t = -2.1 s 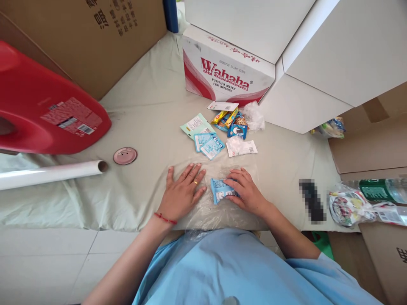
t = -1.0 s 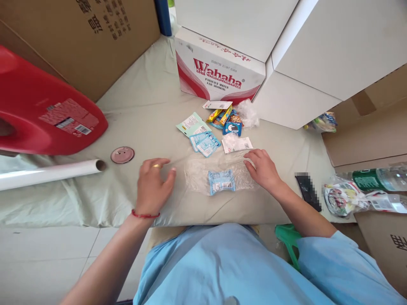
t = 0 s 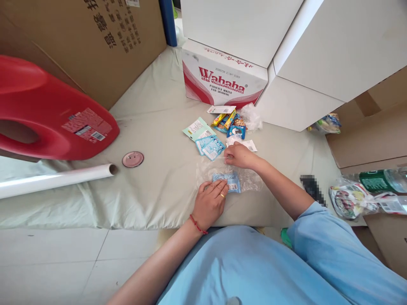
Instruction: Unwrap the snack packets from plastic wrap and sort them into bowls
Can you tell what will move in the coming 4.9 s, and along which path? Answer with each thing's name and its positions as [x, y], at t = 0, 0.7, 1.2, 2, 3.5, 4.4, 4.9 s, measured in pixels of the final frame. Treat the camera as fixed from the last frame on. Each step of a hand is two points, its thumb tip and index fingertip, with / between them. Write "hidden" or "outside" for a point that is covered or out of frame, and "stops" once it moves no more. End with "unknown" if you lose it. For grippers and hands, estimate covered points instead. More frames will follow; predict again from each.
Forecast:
light blue snack packet: [226, 182] [225, 180] [223, 182] [221, 178] [222, 176] [267, 141] [285, 128]
clear plastic wrap sheet: [229, 178] [230, 176] [229, 181] [232, 176] [223, 178] [269, 142] [286, 129]
left hand: [223, 193]/[232, 187] [220, 193]/[230, 187] [193, 168]/[195, 166] [224, 189]/[230, 180] [201, 184]/[203, 175] [221, 162]/[223, 164] [219, 161]/[222, 162]
right hand: [225, 162]/[225, 161] [233, 192]/[228, 196] [225, 198]/[224, 204] [228, 193]/[217, 191] [234, 170]/[232, 166] unknown

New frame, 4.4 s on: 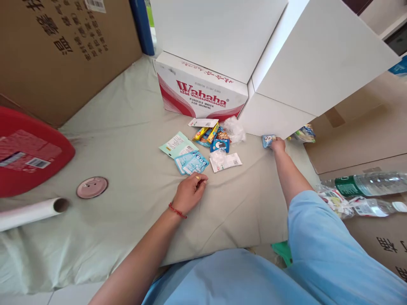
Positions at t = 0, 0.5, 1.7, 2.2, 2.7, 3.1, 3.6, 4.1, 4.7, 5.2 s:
light blue snack packet: [253, 157] [269, 142] stops
clear plastic wrap sheet: [254, 157] [269, 143] stops
clear plastic wrap sheet: [219, 158] [222, 157] [200, 173] [221, 165] [209, 172] [203, 169] [210, 192] [204, 188] [209, 180] [196, 179]
left hand: [205, 181]/[208, 183] [203, 180]/[206, 181] [199, 172]/[195, 180] [188, 166]/[187, 177] [205, 183]/[200, 175] [187, 170]/[182, 172] [201, 177]/[196, 175] [202, 175]/[199, 183] [199, 176]/[194, 175] [185, 166]/[184, 174]

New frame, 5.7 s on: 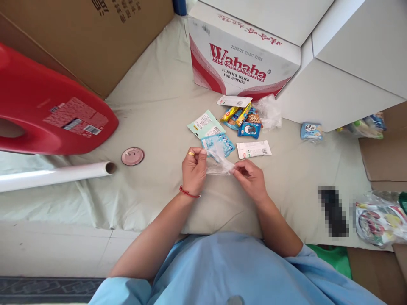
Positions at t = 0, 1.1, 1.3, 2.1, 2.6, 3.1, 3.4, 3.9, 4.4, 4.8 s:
clear plastic wrap sheet: [218, 159] [229, 171] [230, 172] [226, 185] [226, 165] [223, 171] [229, 177] [245, 192] [231, 200] [222, 199]
left hand: [207, 150]/[205, 156] [213, 155]/[213, 145] [220, 164]/[220, 152] [222, 164]/[211, 179] [184, 138]/[193, 156] [195, 143]/[216, 145] [204, 143]/[220, 150] [224, 160]/[225, 178] [211, 201]/[204, 206] [197, 183]/[195, 193]
right hand: [232, 170]/[232, 170] [247, 162]/[248, 165] [245, 164]/[246, 167] [233, 169]/[234, 169] [264, 153]/[263, 157] [237, 174]/[240, 159] [257, 169]/[256, 169] [275, 170]/[275, 174] [274, 165]/[272, 163] [243, 201]/[237, 191]

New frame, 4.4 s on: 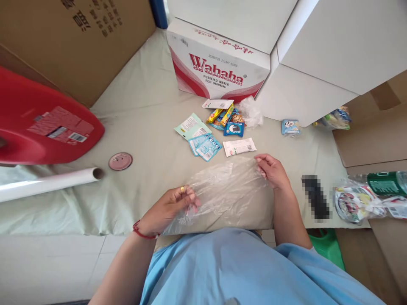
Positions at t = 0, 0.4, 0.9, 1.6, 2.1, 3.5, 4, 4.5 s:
clear plastic wrap sheet: [219, 193] [210, 192] [207, 190] [220, 194] [222, 192] [221, 192] [222, 193] [225, 196]
dark blue cookie packet: [233, 129] [233, 129] [233, 129] [233, 129] [233, 129] [247, 178] [211, 190] [209, 192]
left hand: [198, 194]/[193, 202] [185, 180]/[184, 191] [174, 191]/[166, 192] [204, 195]/[205, 177] [203, 194]/[206, 178] [210, 201]/[203, 174] [210, 201]/[202, 173] [203, 193]/[205, 176]
right hand: [257, 158]/[256, 158] [230, 192]/[223, 184] [251, 191]/[248, 182] [251, 211]/[242, 204] [244, 159]/[240, 160] [248, 185]/[240, 171] [214, 199]/[207, 185] [221, 126]/[222, 116]

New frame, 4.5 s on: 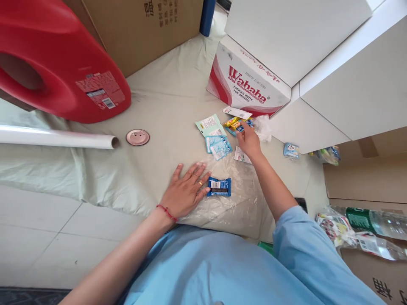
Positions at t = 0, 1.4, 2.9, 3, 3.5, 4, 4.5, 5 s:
clear plastic wrap sheet: [228, 197] [227, 192] [217, 183] [217, 183] [214, 181] [219, 180] [221, 180] [214, 179]
yellow snack bar: [239, 125] [211, 175] [222, 177] [221, 177] [221, 177] [221, 176] [222, 178] [216, 175]
left hand: [208, 188]/[212, 173] [204, 182]/[208, 167] [187, 192]/[191, 191] [189, 182]/[190, 184] [184, 173]/[182, 171] [211, 199]/[226, 190] [216, 190]/[226, 180] [215, 190]/[225, 184]
right hand: [237, 132]/[239, 124] [213, 193]/[212, 173] [244, 189]/[237, 187] [244, 184]/[238, 183] [237, 189]/[236, 188] [239, 181]/[236, 182] [228, 159]/[227, 153] [225, 190]/[223, 193]

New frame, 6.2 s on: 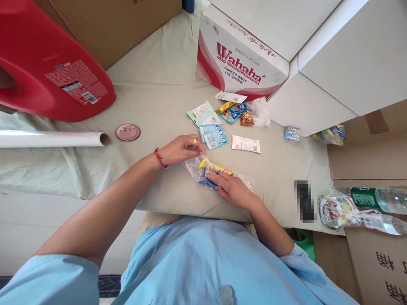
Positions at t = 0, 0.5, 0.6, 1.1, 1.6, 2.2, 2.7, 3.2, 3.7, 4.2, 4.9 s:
clear plastic wrap sheet: [215, 174] [213, 176] [215, 176] [224, 176] [224, 177] [210, 170] [208, 170] [218, 174] [275, 153] [286, 148] [288, 149]
dark blue cookie packet: [210, 180] [209, 179] [209, 179] [212, 177] [215, 180] [214, 180] [208, 176] [221, 175] [278, 154] [289, 150] [290, 151]
yellow snack bar: [216, 168] [213, 168] [213, 168] [214, 168] [215, 166] [207, 162] [212, 161] [213, 164] [270, 149] [284, 143] [287, 142]
left hand: [203, 154]/[204, 156] [187, 154]/[174, 166] [193, 162]/[184, 160] [203, 178]/[204, 181] [211, 185]/[218, 173] [210, 184]/[218, 177] [194, 178]/[199, 176] [215, 174]/[211, 165] [217, 174]/[212, 161] [217, 175]/[215, 163] [219, 179]/[222, 183]
right hand: [219, 187]/[206, 174] [216, 189]/[201, 183] [215, 190]/[201, 183] [215, 189]/[204, 187] [239, 180]/[242, 170] [213, 162]/[213, 164] [205, 180]/[205, 164] [225, 165]/[219, 167] [279, 150]/[284, 148] [291, 146]/[293, 148] [256, 129]/[255, 125]

